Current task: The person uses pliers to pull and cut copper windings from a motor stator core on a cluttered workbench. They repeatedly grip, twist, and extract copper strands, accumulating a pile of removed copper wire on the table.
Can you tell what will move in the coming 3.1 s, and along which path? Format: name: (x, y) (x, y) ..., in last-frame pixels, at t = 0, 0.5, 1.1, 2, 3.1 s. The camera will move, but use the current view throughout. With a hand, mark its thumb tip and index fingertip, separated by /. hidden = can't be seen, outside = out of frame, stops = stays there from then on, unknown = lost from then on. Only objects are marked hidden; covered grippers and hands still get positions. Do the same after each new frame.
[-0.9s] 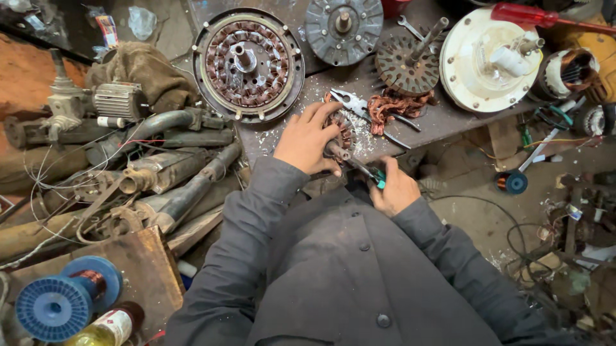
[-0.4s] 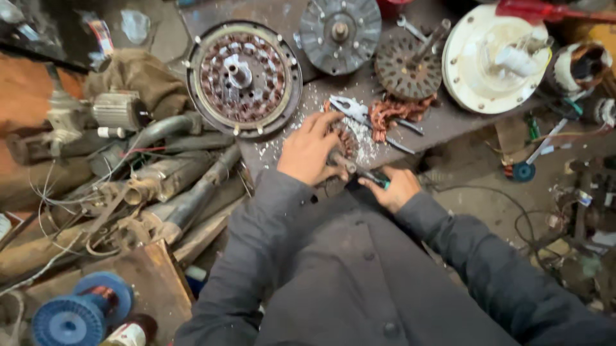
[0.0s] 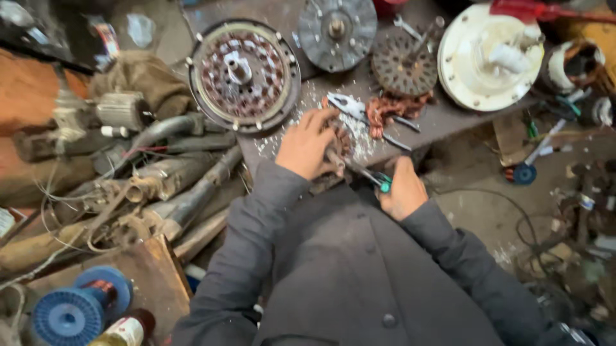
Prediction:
green-handled cutting pliers: (372, 176) (366, 179) (364, 180) (370, 181) (392, 176)
left hand: (335, 174)/(332, 147) (337, 177)/(332, 143) (337, 174)/(334, 138) (336, 177)/(333, 141) (342, 185)/(341, 127)
right hand: (381, 189)/(390, 176) (373, 189)/(373, 177) (360, 187)/(366, 179) (375, 194)/(383, 179) (380, 186)/(378, 174)

